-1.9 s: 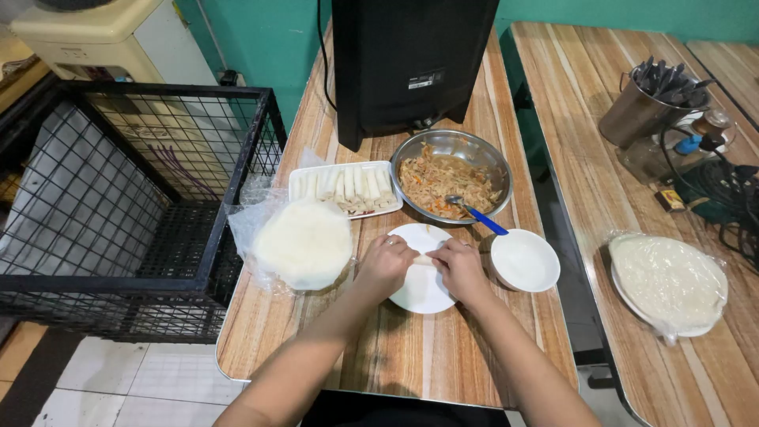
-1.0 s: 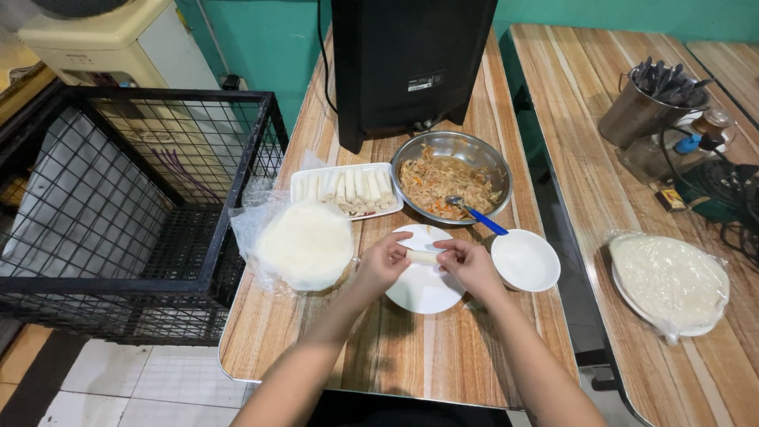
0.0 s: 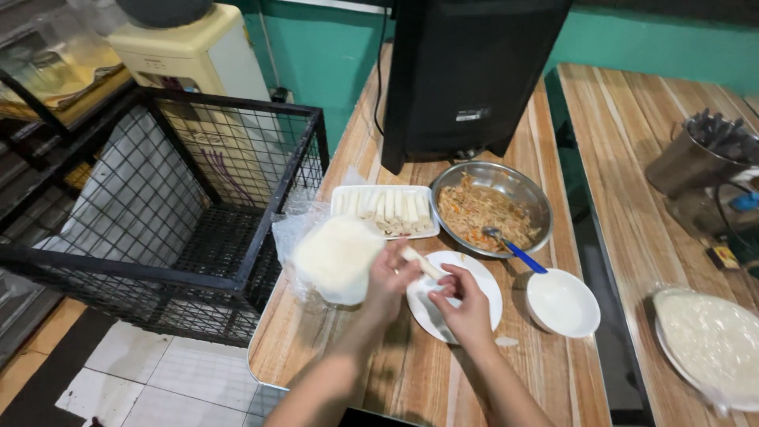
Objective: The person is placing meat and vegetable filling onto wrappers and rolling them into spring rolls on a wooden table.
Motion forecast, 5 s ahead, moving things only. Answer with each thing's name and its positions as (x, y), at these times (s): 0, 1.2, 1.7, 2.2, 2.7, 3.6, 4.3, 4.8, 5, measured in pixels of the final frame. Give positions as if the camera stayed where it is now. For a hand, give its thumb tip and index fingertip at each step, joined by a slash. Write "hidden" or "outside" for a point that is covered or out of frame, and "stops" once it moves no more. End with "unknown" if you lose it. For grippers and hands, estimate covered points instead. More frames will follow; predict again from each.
thin white spring roll wrapper: (337, 255) (337, 255) (337, 255) (338, 251) (328, 249) (389, 255) (465, 232) (479, 227) (465, 247)
left hand: (421, 262)/(406, 236) (367, 266)/(350, 240) (353, 292)/(349, 291) (354, 295)/(352, 282) (358, 274)/(349, 256) (385, 249)/(393, 237) (435, 226)/(443, 212) (429, 236)/(418, 191) (411, 223)/(448, 224)
right hand: (428, 297)/(442, 267) (460, 320)/(460, 302) (379, 286)/(380, 286) (384, 263)/(385, 249) (363, 256)/(365, 237) (419, 240)/(395, 236) (498, 230)/(498, 199) (513, 224)/(525, 175) (464, 226)/(479, 168)

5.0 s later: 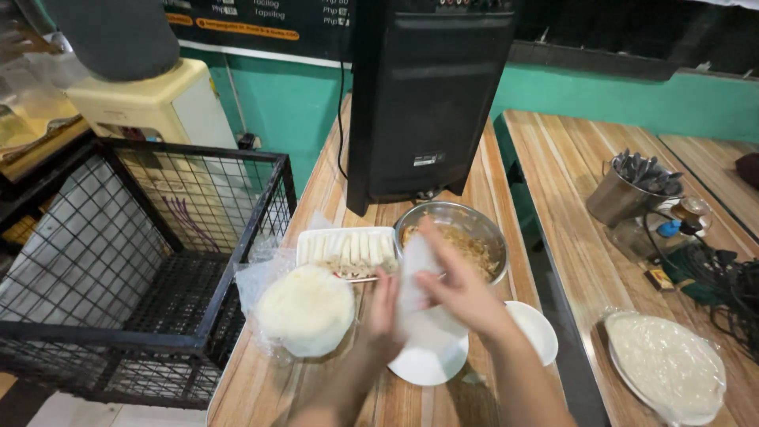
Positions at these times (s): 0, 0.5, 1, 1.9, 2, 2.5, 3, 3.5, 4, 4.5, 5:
thin white spring roll wrapper: (422, 292) (410, 304) (423, 318) (421, 339) (420, 337) (419, 340) stops
blue-handled metal spoon: (469, 285) (469, 285) (469, 285) (469, 285) (469, 285) (469, 285) (464, 279) (461, 266) (446, 260) (453, 274) (457, 284)
left hand: (371, 270)/(408, 268) (362, 276)/(392, 271) (354, 278)/(379, 268) (393, 323)/(391, 310) (393, 319)/(391, 307) (391, 324)/(388, 313) (388, 330)/(390, 317) (386, 324)/(386, 318) (386, 325)/(387, 318) (393, 310)/(394, 293) (422, 287)/(422, 281)
right hand: (418, 272)/(428, 216) (436, 294)/(446, 272) (440, 290)/(452, 256) (451, 329)/(441, 310) (451, 325)/(441, 317) (452, 317)/(444, 307) (460, 293)/(468, 272) (464, 273)/(459, 262) (440, 260)/(436, 255) (469, 277)/(464, 273) (467, 280)/(461, 283)

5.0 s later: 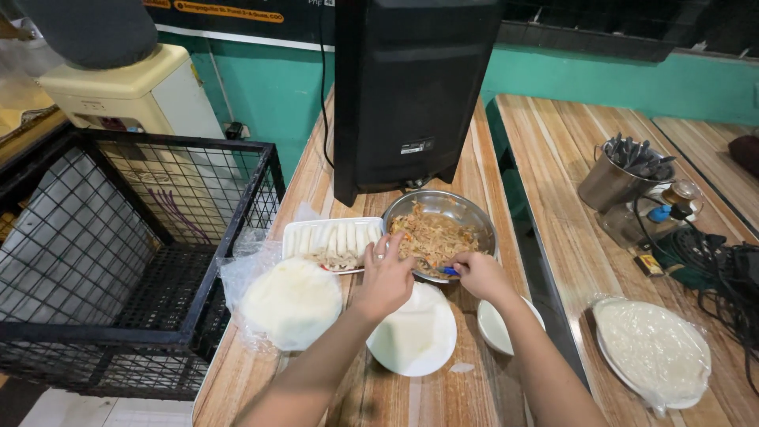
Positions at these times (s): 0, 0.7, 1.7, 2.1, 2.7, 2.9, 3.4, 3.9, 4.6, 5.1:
blue-handled metal spoon: (447, 270) (458, 269) (444, 330) (441, 339) (448, 339) (451, 334) (459, 304) (461, 271) (462, 274) (475, 260)
left hand: (410, 274)/(411, 268) (413, 258)/(420, 249) (379, 322)/(382, 310) (397, 345)/(394, 335) (404, 336)/(402, 336) (403, 340)/(400, 337) (401, 336)/(398, 336) (402, 285)/(410, 273) (426, 274)/(431, 271) (418, 259)/(436, 245)
right hand: (457, 266)/(451, 269) (468, 260)/(459, 263) (462, 330)/(452, 330) (459, 345)/(448, 340) (470, 346)/(459, 340) (471, 342)/(463, 336) (481, 308)/(470, 302) (477, 272)/(474, 269) (478, 268)/(469, 273) (494, 257)/(483, 259)

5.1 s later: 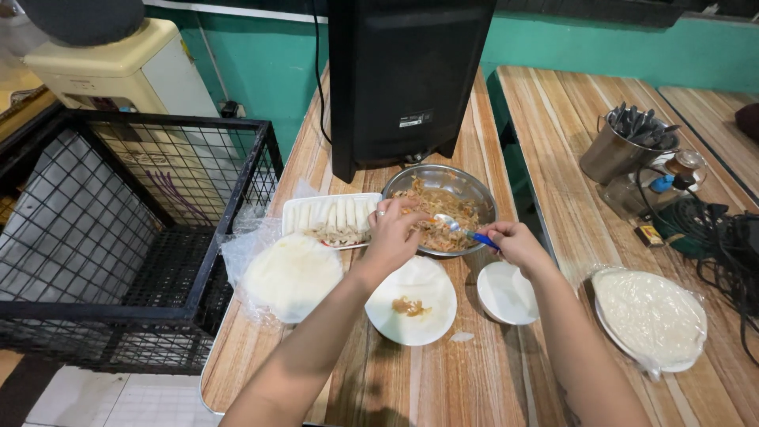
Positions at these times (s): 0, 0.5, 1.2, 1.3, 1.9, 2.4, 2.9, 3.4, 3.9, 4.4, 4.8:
blue-handled metal spoon: (472, 235) (463, 255) (460, 289) (464, 276) (463, 244) (464, 243) stops
left hand: (415, 234)/(432, 220) (419, 246)/(422, 238) (399, 295)/(405, 287) (402, 300)/(404, 291) (407, 319)/(416, 308) (402, 312)/(410, 299) (400, 321)/(406, 301) (399, 321)/(407, 299) (406, 314)/(409, 301) (408, 311)/(409, 305) (408, 309)/(406, 308)
right hand: (491, 231)/(479, 233) (480, 250)/(469, 252) (476, 282)/(468, 286) (481, 271)/(472, 273) (470, 253)/(467, 242) (465, 259)/(475, 236) (420, 320)/(418, 301) (435, 318)/(428, 299) (419, 314)/(418, 308) (420, 315)/(420, 308) (425, 315)/(423, 306)

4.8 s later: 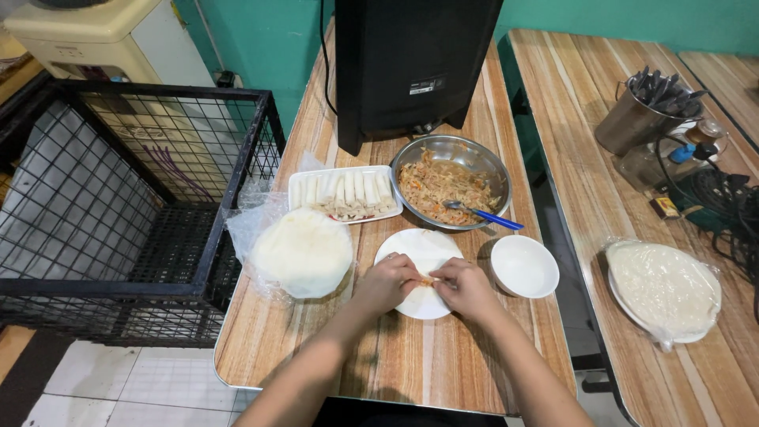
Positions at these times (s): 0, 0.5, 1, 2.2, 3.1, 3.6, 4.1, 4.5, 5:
left hand: (418, 281)/(417, 280) (409, 283)/(416, 268) (405, 270)/(414, 261) (416, 286)/(430, 263) (407, 286)/(418, 259) (404, 285)/(414, 261) (393, 291)/(407, 270) (417, 308)/(417, 282) (414, 285)/(415, 284)
right hand: (436, 287)/(433, 278) (450, 297)/(449, 281) (445, 293)/(445, 281) (432, 290)/(430, 274) (455, 290)/(447, 285) (442, 278)/(432, 275) (451, 293)/(445, 291) (447, 287)/(448, 287) (426, 292)/(427, 289)

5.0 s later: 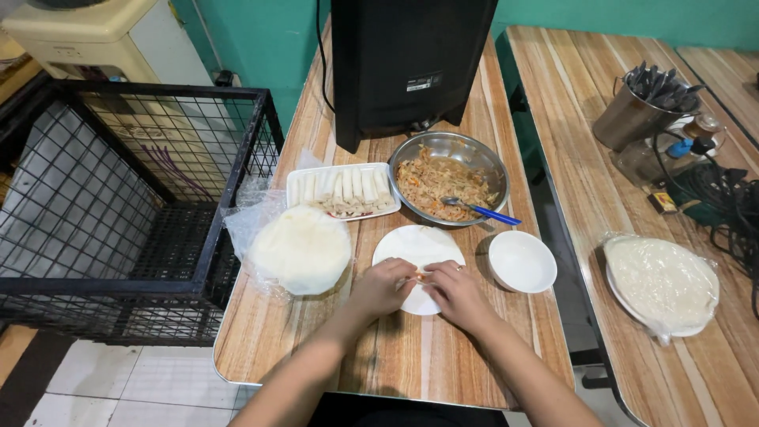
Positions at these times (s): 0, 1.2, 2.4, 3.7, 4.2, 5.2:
thin white spring roll wrapper: (420, 272) (421, 261) (420, 263) (412, 256) (415, 253) (420, 255)
left hand: (413, 281)/(414, 280) (408, 265)/(414, 267) (415, 273)/(413, 268) (397, 263)/(392, 268) (398, 260)/(397, 262) (412, 273)/(418, 264)
right hand: (425, 288)/(426, 285) (433, 267)/(430, 267) (427, 271)/(430, 270) (413, 269)/(407, 262) (414, 268)/(409, 262) (422, 270)/(426, 262)

